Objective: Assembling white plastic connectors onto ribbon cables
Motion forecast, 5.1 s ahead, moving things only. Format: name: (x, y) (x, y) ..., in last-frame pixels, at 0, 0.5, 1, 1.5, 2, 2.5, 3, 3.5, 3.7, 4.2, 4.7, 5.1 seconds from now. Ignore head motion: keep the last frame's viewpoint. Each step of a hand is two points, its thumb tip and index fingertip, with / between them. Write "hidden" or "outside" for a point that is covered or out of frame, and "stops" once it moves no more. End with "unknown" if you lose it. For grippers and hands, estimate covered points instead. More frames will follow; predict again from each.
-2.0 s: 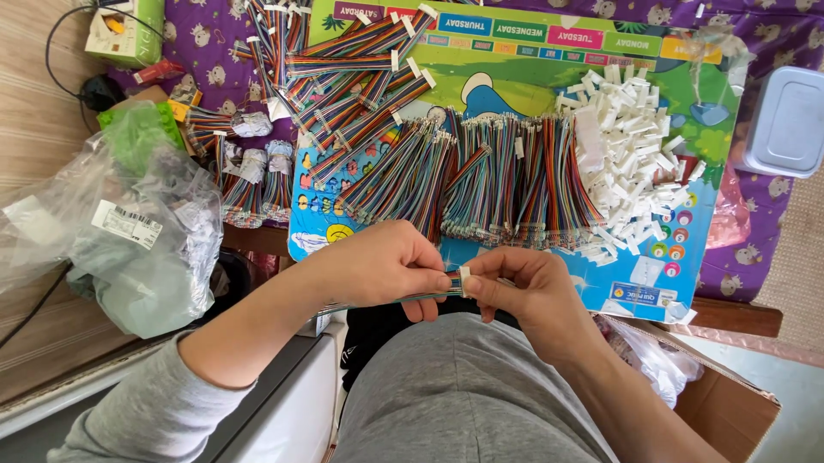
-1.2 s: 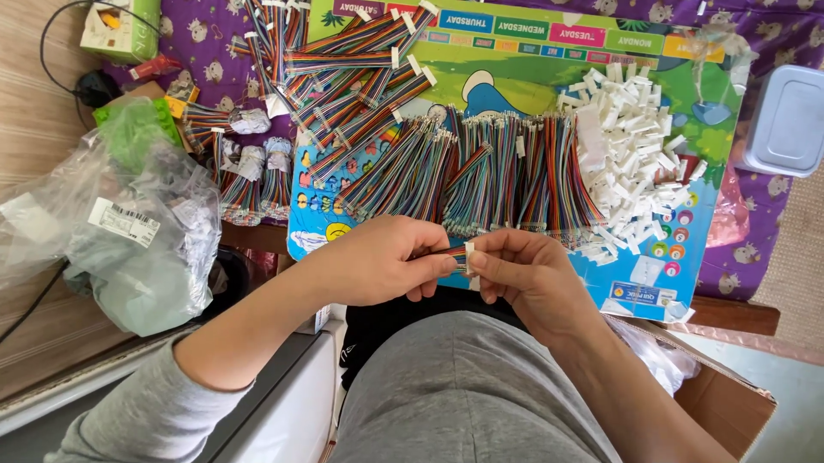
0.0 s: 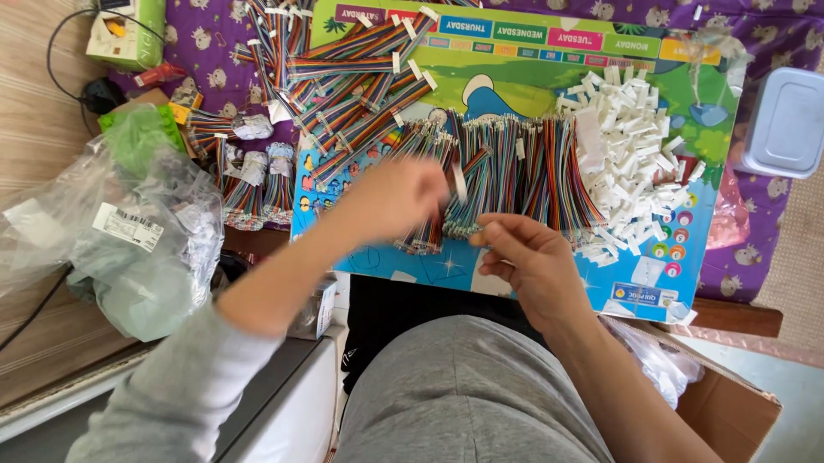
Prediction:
rainbow ribbon cable with white connector: (431, 193) (352, 93) stops
rainbow ribbon cable: hidden (417, 196) (443, 210) (462, 190) (430, 272) (439, 293) (432, 291) (430, 282) (433, 282) (437, 295) (435, 300) (417, 271)
left hand: (438, 195)/(435, 213) (436, 242)/(416, 237) (458, 238)/(474, 241) (479, 241)/(484, 239) (465, 218)/(468, 231) (479, 266)/(484, 266) (473, 263)/(479, 262) (472, 252)/(472, 255) (471, 246)/(470, 253) (477, 260)/(471, 268) (477, 253)/(480, 265) (461, 233)/(466, 241)
right hand: (485, 228)/(479, 221) (499, 235)/(485, 235) (459, 256)/(451, 274) (462, 264)/(461, 292) (495, 228)/(474, 225) (492, 214)/(478, 225) (498, 209)/(483, 241) (488, 221)/(474, 229) (498, 221)/(472, 226) (480, 208)/(472, 246) (477, 212)/(464, 242) (506, 241)/(497, 187)

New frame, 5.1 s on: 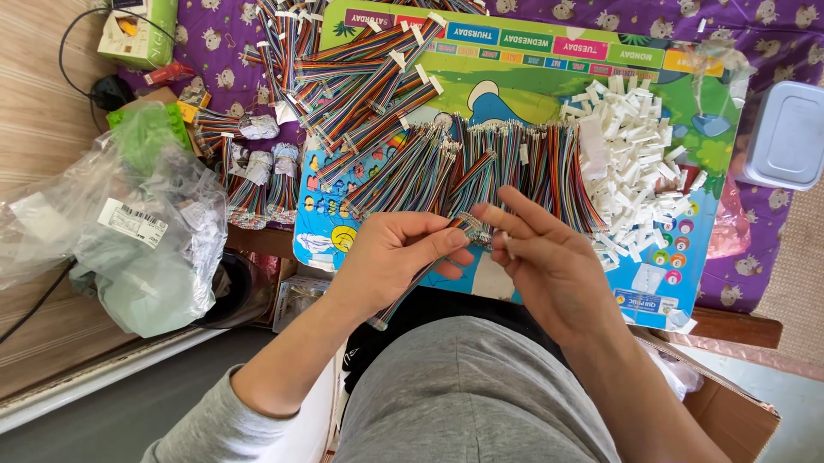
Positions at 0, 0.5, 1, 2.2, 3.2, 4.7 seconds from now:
rainbow ribbon cable: (420, 273) (420, 304) (403, 293) (400, 301) stops
white plastic connector: (502, 237) (488, 265) (486, 280) (481, 284) (479, 280) (475, 293)
left hand: (464, 236)/(470, 245) (480, 297)/(481, 300) (465, 294)/(466, 299) (464, 296)/(469, 301) (461, 293)/(466, 301) (455, 286)/(461, 305)
right hand: (508, 246)/(501, 193) (480, 280)/(472, 249) (500, 280)/(485, 267) (494, 285)/(483, 270) (483, 283)/(480, 273) (472, 298)/(470, 285)

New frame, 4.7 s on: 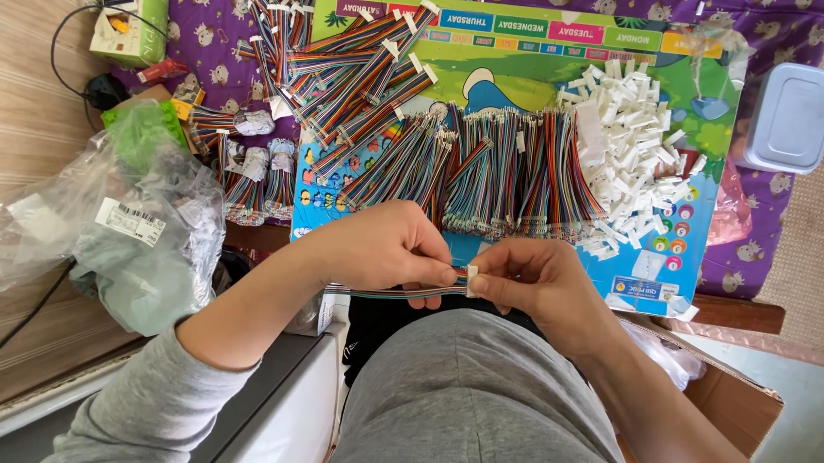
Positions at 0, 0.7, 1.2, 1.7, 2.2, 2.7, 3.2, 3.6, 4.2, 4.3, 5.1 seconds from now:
rainbow ribbon cable: (397, 292) (399, 285) (433, 259) (447, 248) (435, 266) (429, 270) (367, 100) (361, 92) stops
white plastic connector: (472, 280) (477, 265) (477, 259) (475, 255) (477, 255) (476, 257) (400, 71) (402, 57) stops
left hand: (452, 273)/(458, 293) (456, 255)/(464, 284) (464, 255)/(454, 285) (459, 250)/(439, 267) (454, 241)/(445, 260) (456, 238)/(441, 257) (381, 74)/(386, 84) (403, 115)/(402, 93) (420, 200)/(423, 194) (413, 205)/(419, 200) (416, 199)/(421, 191)
right hand: (470, 286)/(468, 273) (480, 265)/(475, 256) (473, 259)/(472, 251) (473, 248)/(473, 242) (477, 251)/(474, 247) (479, 255)/(474, 250) (681, 151)/(681, 139) (600, 145)/(640, 116) (593, 136)/(608, 145) (591, 138)/(597, 140) (690, 240)/(716, 236)

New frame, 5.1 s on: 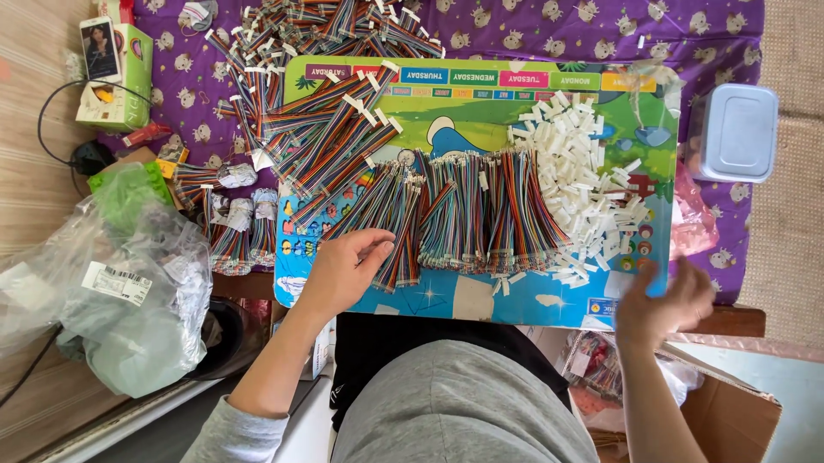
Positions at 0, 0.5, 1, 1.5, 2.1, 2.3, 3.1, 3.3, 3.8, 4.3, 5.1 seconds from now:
rainbow ribbon cable: hidden hidden (385, 232) (394, 234) (448, 213) (455, 194) (409, 235) (405, 248) (405, 268) (409, 317) (397, 306)
handful of white plastic connectors: hidden hidden hidden (577, 218) (473, 281) (483, 293) (468, 302) (469, 307) (478, 313) (496, 266) (489, 282)
left hand: (390, 246)/(395, 237) (380, 256)/(388, 250) (396, 288)/(370, 290) (378, 252)/(367, 273) (446, 268)/(447, 245) (426, 262)/(420, 227) (421, 226)/(433, 226) (401, 201)/(415, 198) (399, 200)/(414, 200) (450, 274)/(453, 273) (434, 260)/(439, 263)
right hand: (655, 261)/(678, 255) (569, 225)/(601, 218) (628, 200)/(616, 210) (598, 177)/(579, 173) (447, 237)/(433, 258) (448, 256)/(443, 271) (430, 307)/(439, 329) (430, 314)/(441, 338) (437, 322)/(428, 328) (456, 237)/(456, 264) (477, 225)/(443, 241)

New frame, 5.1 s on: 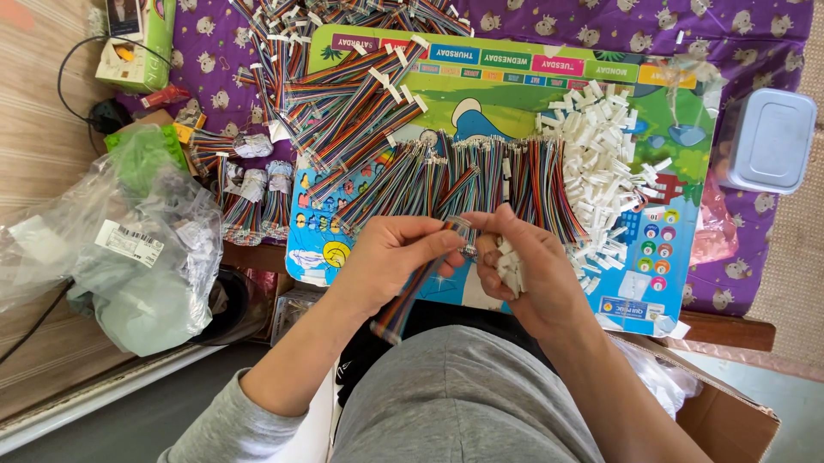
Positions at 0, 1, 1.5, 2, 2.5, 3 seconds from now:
rainbow ribbon cable: (415, 283) (401, 300) (395, 292) (393, 289) (390, 286) (386, 288)
left hand: (456, 240)/(461, 244) (470, 288)/(468, 294) (461, 290)/(457, 294) (459, 287)/(453, 292) (451, 284)/(454, 291) (448, 288)/(451, 295)
right hand: (504, 208)/(466, 222) (481, 270)/(468, 259) (492, 276)/(478, 262) (487, 278)/(475, 263) (478, 277)/(468, 261) (473, 291)/(469, 274)

